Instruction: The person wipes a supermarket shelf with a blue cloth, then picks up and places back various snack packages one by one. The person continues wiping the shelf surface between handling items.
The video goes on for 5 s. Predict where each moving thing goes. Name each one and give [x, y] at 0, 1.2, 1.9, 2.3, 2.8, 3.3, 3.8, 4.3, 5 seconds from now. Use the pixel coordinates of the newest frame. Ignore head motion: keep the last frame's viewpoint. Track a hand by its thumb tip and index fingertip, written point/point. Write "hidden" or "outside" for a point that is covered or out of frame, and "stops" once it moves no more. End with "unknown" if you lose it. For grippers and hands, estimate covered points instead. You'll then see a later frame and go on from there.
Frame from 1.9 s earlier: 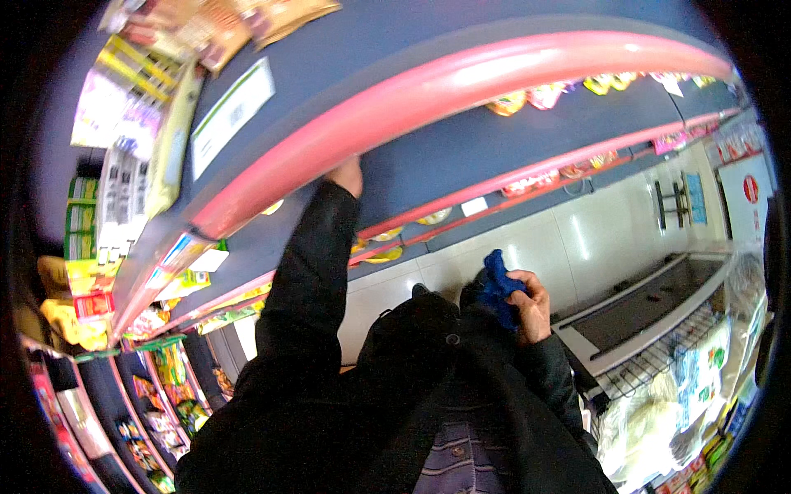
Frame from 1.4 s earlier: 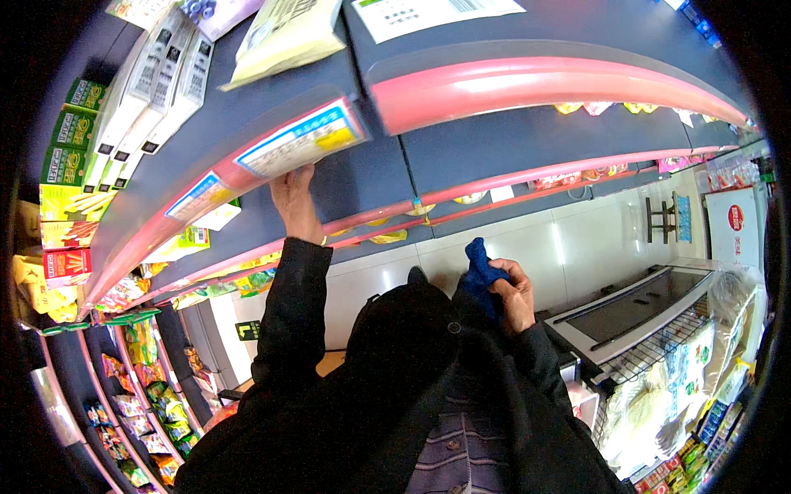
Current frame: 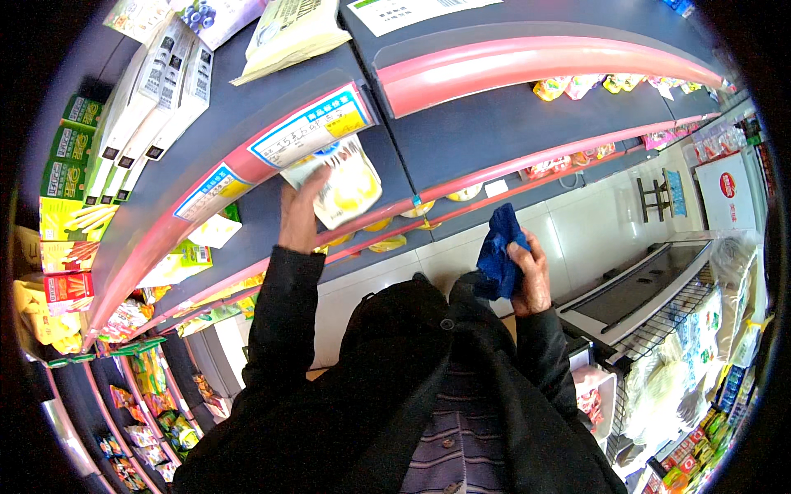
blue cloth: [499, 252] [496, 256] [514, 263] [518, 263] [524, 264] [516, 266] [488, 260] [469, 270] [477, 277]
yellow and white potato sticks pouch: [335, 178] [395, 153] [418, 99] [434, 98] [464, 81] [467, 90] stops
left hand: [326, 169]/[325, 155] [369, 146]/[383, 137] [381, 86]/[373, 83] [397, 86]/[390, 79] [443, 81]/[435, 67] [426, 85]/[419, 71] [294, 197]/[283, 186] [260, 194]/[242, 187] [242, 171]/[222, 173]
right hand: [513, 247]/[510, 227] [496, 257]/[499, 243] [521, 258]/[521, 249] [526, 258]/[524, 249] [531, 259]/[530, 250] [527, 257]/[527, 247] [494, 251]/[494, 240] [474, 261]/[474, 250] [486, 274]/[487, 262]

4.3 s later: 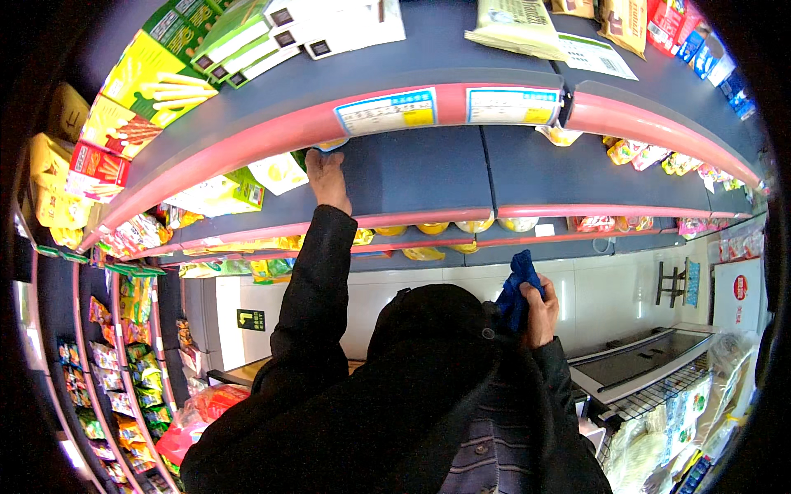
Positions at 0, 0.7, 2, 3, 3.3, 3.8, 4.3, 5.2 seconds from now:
blue cloth: [518, 291] [521, 300] [515, 220] hidden hidden hidden hidden [362, 164]
light blue potato sticks pouch: [329, 146] [332, 143] [338, 222] [249, 262] [234, 275] [245, 264] [239, 273] [236, 270]
left hand: [340, 158]/[322, 145] [325, 132]/[303, 126] [344, 232]/[339, 218] [263, 279]/[259, 264] [252, 294]/[251, 281] [262, 283]/[264, 272] [257, 292]/[259, 279] [251, 285]/[252, 274]
right hand: [525, 284]/[526, 275] [531, 299]/[533, 290] [518, 218]/[522, 199] [477, 135]/[483, 123] [483, 147]/[489, 133] [461, 159]/[464, 141] [398, 148]/[393, 130] [379, 176]/[364, 162]

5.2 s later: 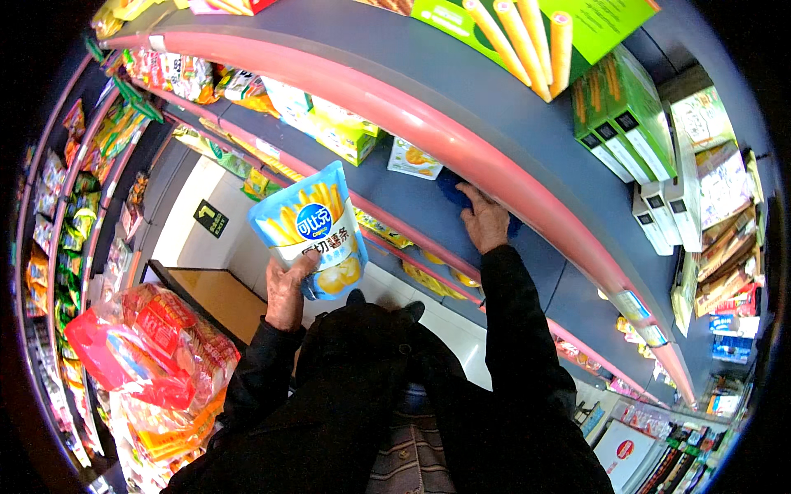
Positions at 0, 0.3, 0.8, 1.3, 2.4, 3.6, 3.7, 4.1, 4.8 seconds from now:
blue cloth: [460, 191] [457, 237] [515, 250] [415, 230] [476, 347] [521, 368] [528, 373] [527, 379] [504, 348]
light blue potato sticks pouch: [311, 232] [319, 222] [309, 215] [313, 204] [433, 230] [490, 277] [490, 281] [498, 291] [501, 296]
left hand: [312, 254]/[311, 235] [318, 243]/[319, 223] [307, 235]/[307, 218] [309, 227]/[308, 208] [407, 216]/[429, 208] [471, 257]/[488, 243] [472, 260]/[489, 245] [478, 277]/[492, 257] [475, 307]/[480, 282]
right hand: [465, 213]/[463, 191] [464, 253]/[448, 232] [516, 263]/[522, 242] [430, 233]/[422, 209] [490, 350]/[488, 313] [532, 375]/[529, 349] [541, 374]/[540, 345] [542, 374]/[535, 352] [532, 334]/[530, 311]

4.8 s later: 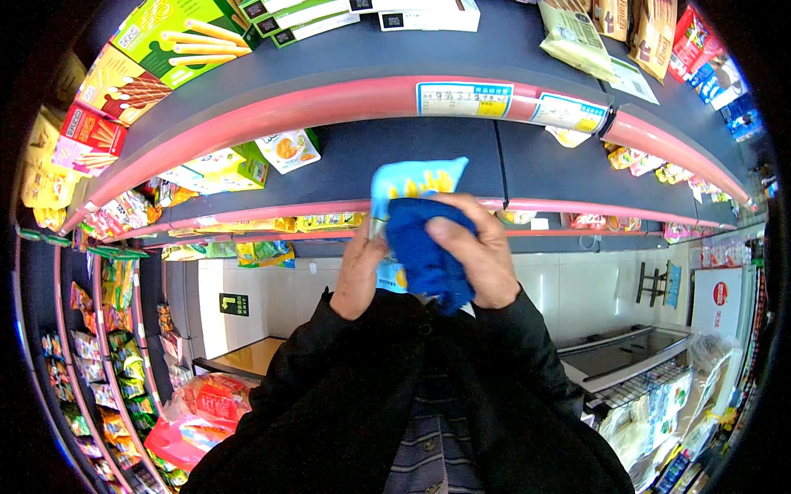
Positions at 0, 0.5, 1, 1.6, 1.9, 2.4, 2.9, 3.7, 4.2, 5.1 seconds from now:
blue cloth: [428, 249] [413, 256] [471, 293] [501, 305] [502, 302] [505, 303] [485, 298] [434, 294] [422, 297] [419, 261]
light blue potato sticks pouch: [414, 204] [386, 198] [415, 185] [480, 102] [479, 92] [489, 95] hidden hidden hidden hidden
green and white fruit jelly pouch: [289, 149] [289, 149] [289, 149] [289, 149] [289, 149] [289, 149] [289, 149] [293, 149] [299, 147] [350, 195]
left hand: [383, 228]/[392, 205] [358, 211]/[375, 197] [393, 177]/[405, 164] [461, 96]/[456, 86] [456, 80]/[453, 73] [463, 71]/[463, 62] [431, 140]/[427, 125] [293, 158]/[282, 153] [306, 149]/[292, 143] [346, 206]/[330, 171]
right hand: [443, 218]/[436, 198] [423, 233]/[428, 214] [476, 276]/[472, 267] [515, 288]/[507, 283] [517, 287]/[510, 281] [519, 290]/[512, 285] [500, 283]/[496, 278] [441, 273]/[441, 269] [431, 277]/[431, 272] [431, 245]/[438, 222]

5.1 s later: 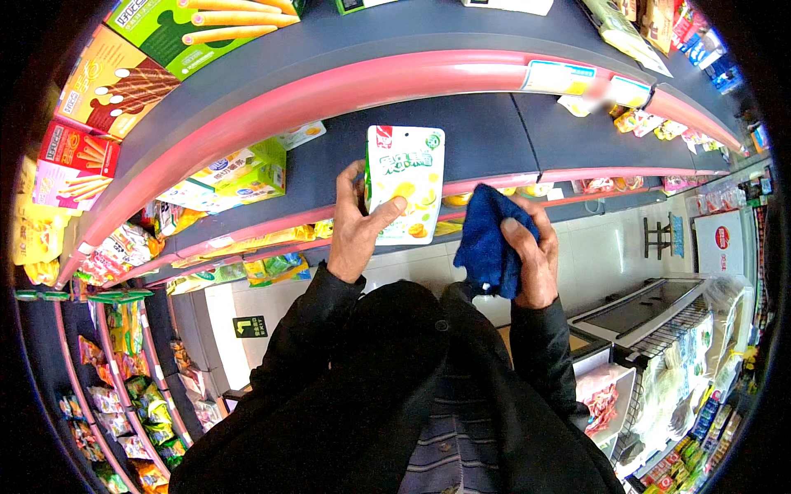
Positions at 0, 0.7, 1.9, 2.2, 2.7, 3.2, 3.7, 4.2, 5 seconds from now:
blue cloth: [492, 242] [448, 231] [467, 273] [488, 252] [517, 240] [526, 224] [517, 226] [504, 269] [526, 262]
green and white fruit jelly pouch: [404, 185] [437, 187] [431, 194] [438, 184] [504, 181] [525, 189] [510, 203] [487, 181] [466, 104]
left hand: [402, 197]/[368, 164] [422, 198]/[392, 163] [387, 196]/[389, 160] [390, 194]/[383, 152] [436, 193]/[407, 148] [439, 203]/[406, 153] [412, 182]/[445, 159] [407, 182]/[421, 162] [423, 98]/[407, 81]
right hand: [505, 224]/[501, 201] [439, 226]/[443, 199] [471, 247]/[472, 228] [492, 233]/[488, 219] [513, 207]/[504, 188] [519, 190]/[510, 173] [490, 201]/[480, 177] [494, 249]/[482, 235] [536, 238]/[526, 231]

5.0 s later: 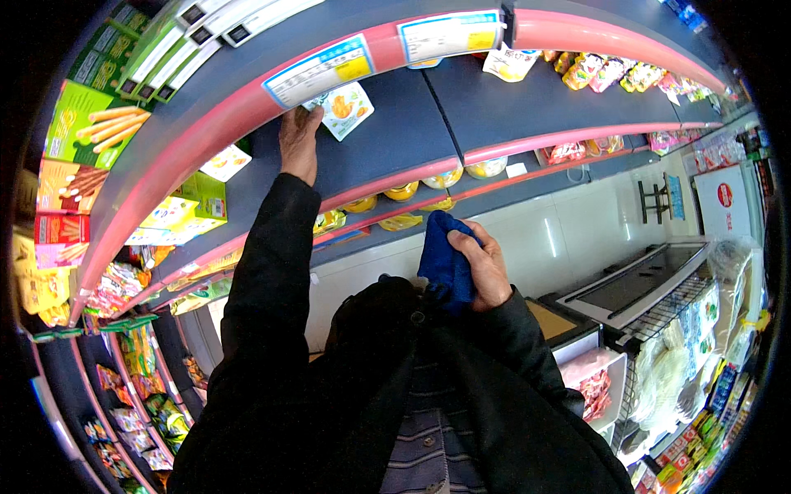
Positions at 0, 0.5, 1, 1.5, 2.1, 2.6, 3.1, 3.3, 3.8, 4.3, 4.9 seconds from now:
blue cloth: [446, 258] [457, 268] [456, 273] [411, 271] [392, 280] [388, 278] [389, 276] [388, 274] [313, 231] [366, 181] [348, 268]
green and white fruit jelly pouch: [341, 107] [362, 86] hidden hidden [338, 92] hidden hidden hidden hidden hidden hidden
green and white fruit jelly pouch: [226, 162] [226, 162] [226, 162] [226, 162] [243, 149] [256, 144] [258, 146] [259, 149] [303, 207] [311, 219] [308, 185]
left hand: [321, 108]/[308, 93] [333, 77]/[324, 62] [345, 91]/[333, 75] [247, 180]/[226, 173] [249, 154]/[229, 148] [251, 135]/[229, 129] [244, 127]/[231, 120] [245, 131]/[229, 125] [309, 219]/[303, 201] [320, 223]/[319, 204] [292, 187]/[301, 172]
right hand: [452, 231]/[446, 224] [469, 242]/[464, 235] [472, 245]/[465, 239] [416, 242]/[412, 237] [398, 251]/[394, 246] [394, 251]/[393, 246] [397, 250]/[395, 245] [397, 248]/[397, 241] [319, 227]/[321, 198] [361, 178]/[367, 151] [341, 263]/[348, 235]

